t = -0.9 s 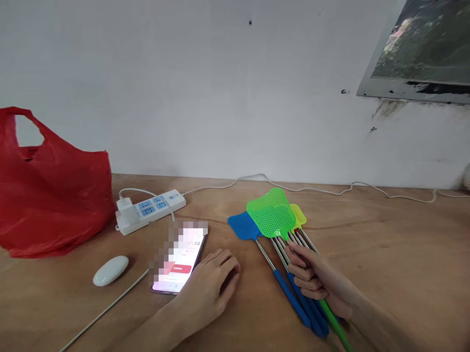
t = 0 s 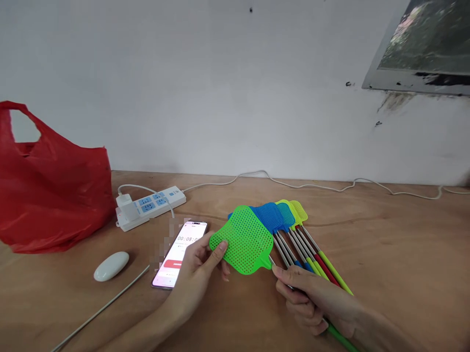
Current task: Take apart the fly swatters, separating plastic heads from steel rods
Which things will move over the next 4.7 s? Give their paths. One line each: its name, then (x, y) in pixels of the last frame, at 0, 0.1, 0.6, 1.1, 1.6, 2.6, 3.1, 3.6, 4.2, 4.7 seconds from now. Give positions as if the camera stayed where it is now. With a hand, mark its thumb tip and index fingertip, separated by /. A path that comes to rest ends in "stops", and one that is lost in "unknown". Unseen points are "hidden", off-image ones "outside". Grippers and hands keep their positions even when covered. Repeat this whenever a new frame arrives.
green swatter head: (242, 240) (224, 221) (233, 241) (234, 241) (223, 238) stops
green handle grip: (339, 335) (342, 335) (339, 325) (341, 326) (334, 327) (251, 273) (254, 282) (219, 265) hidden hidden
steel telescopic rod: (294, 287) (293, 289) (299, 271) (300, 263) (297, 261) (286, 249) (295, 245) (295, 271) (296, 277) (295, 280)
left hand: (228, 238)/(226, 250) (215, 228)/(213, 233) (226, 233)/(223, 230) (246, 284)/(256, 256) (222, 261)/(237, 248) (251, 275)/(249, 277) (248, 281)/(244, 293) (220, 258)/(217, 253) (225, 265)/(227, 263) (225, 256)/(224, 258)
right hand: (275, 265)/(304, 300) (276, 265)/(305, 300) (284, 250)/(288, 266) (290, 241)/(293, 257) (287, 241)/(291, 258) (289, 239)/(279, 246) (311, 229)/(304, 233) (294, 233)/(290, 246) (290, 237)/(288, 250) (287, 237)/(284, 251)

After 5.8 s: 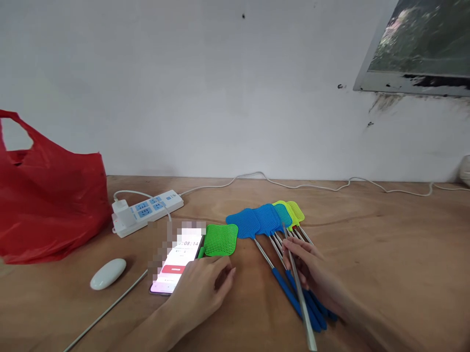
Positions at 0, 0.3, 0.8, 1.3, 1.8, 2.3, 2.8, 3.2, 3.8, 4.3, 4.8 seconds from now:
steel telescopic rod: (299, 286) (268, 275) (257, 277) (257, 278) (263, 293) (260, 300) (261, 305) (262, 304) (268, 307) (262, 318) (262, 318)
left hand: (231, 268)/(224, 285) (239, 268)/(237, 280) (240, 282)/(237, 294) (239, 281)/(234, 293) (240, 291)/(223, 311) (249, 302)/(243, 317) (249, 305)/(230, 328) (248, 307)/(230, 330) (229, 310)/(215, 330) (237, 319)/(224, 336) (250, 319)/(239, 329)
right hand: (283, 240)/(279, 252) (279, 249)/(276, 255) (265, 271)/(274, 277) (267, 277)/(276, 293) (287, 286)/(298, 304) (284, 295)/(290, 318) (295, 294)/(294, 312) (298, 295)/(295, 306) (323, 252)/(305, 273) (311, 238)/(285, 238) (287, 245)/(261, 237)

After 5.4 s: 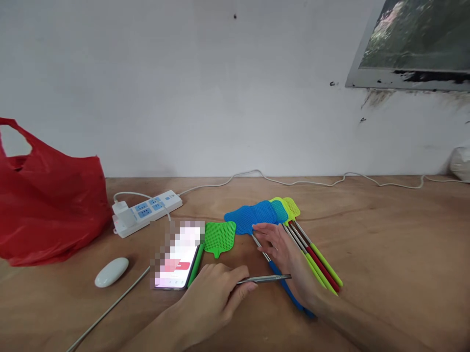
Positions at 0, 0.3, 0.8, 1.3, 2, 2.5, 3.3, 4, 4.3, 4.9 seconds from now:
steel telescopic rod: (253, 280) (255, 275) (252, 261) (238, 269) (292, 292) stops
blue swatter head: (241, 220) (241, 220) (241, 220) (241, 220) (241, 220) (241, 220) (254, 189) (250, 190) (251, 192) (241, 216)
blue handle grip: (288, 289) (288, 289) (288, 289) (288, 289) (288, 289) (288, 289) (308, 276) (307, 274) (310, 267) (315, 253)
steel telescopic rod: (261, 248) (261, 248) (261, 248) (261, 248) (261, 248) (261, 246) (274, 224) (274, 225) (274, 227) (274, 241)
left hand: (251, 283)/(241, 295) (252, 279)/(242, 292) (248, 269)/(241, 283) (245, 262)/(239, 269) (238, 258)/(237, 265) (235, 261)/(230, 273) (236, 265)/(232, 277) (240, 277)/(241, 284) (238, 269)/(238, 280) (212, 229)/(218, 225)
right hand: (279, 223)/(259, 227) (272, 226)/(257, 230) (280, 225)/(274, 234) (280, 226)/(273, 238) (277, 226)/(272, 237) (268, 254)/(273, 258) (276, 231)/(282, 239) (273, 226)/(270, 224) (272, 224)/(266, 229) (270, 238)/(264, 240)

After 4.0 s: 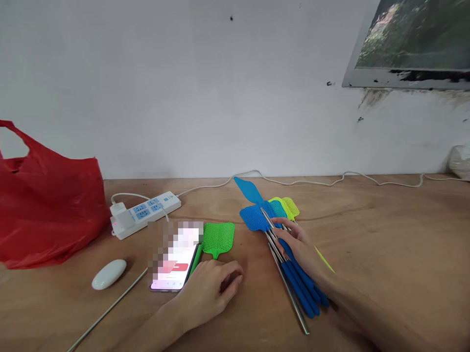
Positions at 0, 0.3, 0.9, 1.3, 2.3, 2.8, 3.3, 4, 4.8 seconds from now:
blue swatter head: (248, 191) (249, 192) (238, 217) (231, 246) (230, 248) (229, 247) (229, 246) (230, 244) (221, 228)
blue handle grip: (305, 274) (308, 266) (313, 252) (316, 244) (317, 252) (326, 253) (330, 252) (340, 250) (343, 256)
steel telescopic rod: (272, 225) (272, 227) (272, 241) (276, 246) (275, 250) (276, 250) (278, 250) (279, 247) (280, 229)
left hand: (238, 278)/(239, 285) (236, 271)/(236, 281) (210, 230)/(215, 226) (223, 238)/(224, 252) (222, 235)/(218, 255) (222, 234)/(214, 254) (220, 232)/(217, 252) (226, 232)/(214, 250) (210, 220)/(213, 226)
right hand: (271, 226)/(268, 224) (270, 224)/(264, 229) (268, 238)/(262, 241) (265, 246)/(258, 243) (263, 251)/(258, 254) (260, 249)/(271, 259) (262, 248)/(273, 259) (266, 244)/(274, 254) (278, 226)/(284, 239)

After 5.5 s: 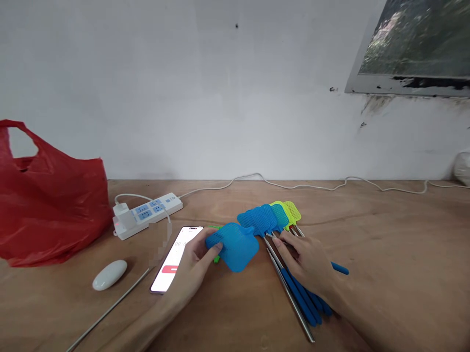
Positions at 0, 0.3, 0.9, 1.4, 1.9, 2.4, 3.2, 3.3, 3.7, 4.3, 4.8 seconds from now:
blue swatter head: (234, 245) (235, 258) (234, 254) (227, 246) (222, 238) stops
blue handle grip: (338, 267) (338, 269) (336, 269) (337, 270) (337, 268) (313, 285) (236, 274) (238, 274) (250, 274) (243, 269) (238, 271)
steel telescopic rod: (279, 239) (282, 239) (281, 239) (281, 239) (280, 240) (327, 227) (272, 243) (274, 245) (282, 246) (281, 243) (293, 236)
left hand: (223, 242)/(223, 238) (215, 257)/(226, 258) (246, 285)/(257, 278) (226, 264)/(240, 264) (220, 257)/(228, 263) (224, 253)/(228, 260) (242, 274)/(236, 286) (243, 276)/(237, 290) (248, 278)/(240, 297) (243, 272)/(239, 283) (245, 267)/(228, 296)
right hand: (275, 240)/(285, 255) (276, 238)/(287, 254) (275, 239)/(286, 255) (275, 238)/(287, 256) (275, 240)/(285, 255) (329, 214)/(317, 225) (271, 241)/(263, 243) (272, 241)/(264, 248) (283, 239)/(275, 249) (288, 233)/(278, 246) (303, 219)/(304, 239)

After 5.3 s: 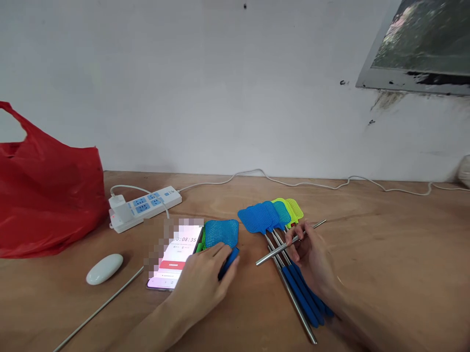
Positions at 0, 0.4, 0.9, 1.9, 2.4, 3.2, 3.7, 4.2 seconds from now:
blue handle grip: (228, 264) (200, 284) (205, 265) (215, 257) (221, 253) (220, 251) (205, 252) hidden
steel telescopic rod: (290, 242) (289, 246) (289, 248) (294, 273) (297, 281) (298, 291) (289, 297) (264, 263)
left hand: (233, 258)/(226, 271) (209, 249)/(205, 243) (205, 258)/(209, 246) (221, 264)/(226, 268) (222, 256)/(226, 260) (224, 254)/(226, 256) (240, 275)/(239, 284) (230, 265)/(232, 274)
right hand: (303, 220)/(301, 240) (300, 221)/(297, 242) (301, 221)/(297, 244) (275, 235)/(264, 248) (276, 249)/(271, 269) (267, 264)/(259, 282) (267, 300)/(257, 303) (267, 267)/(270, 270)

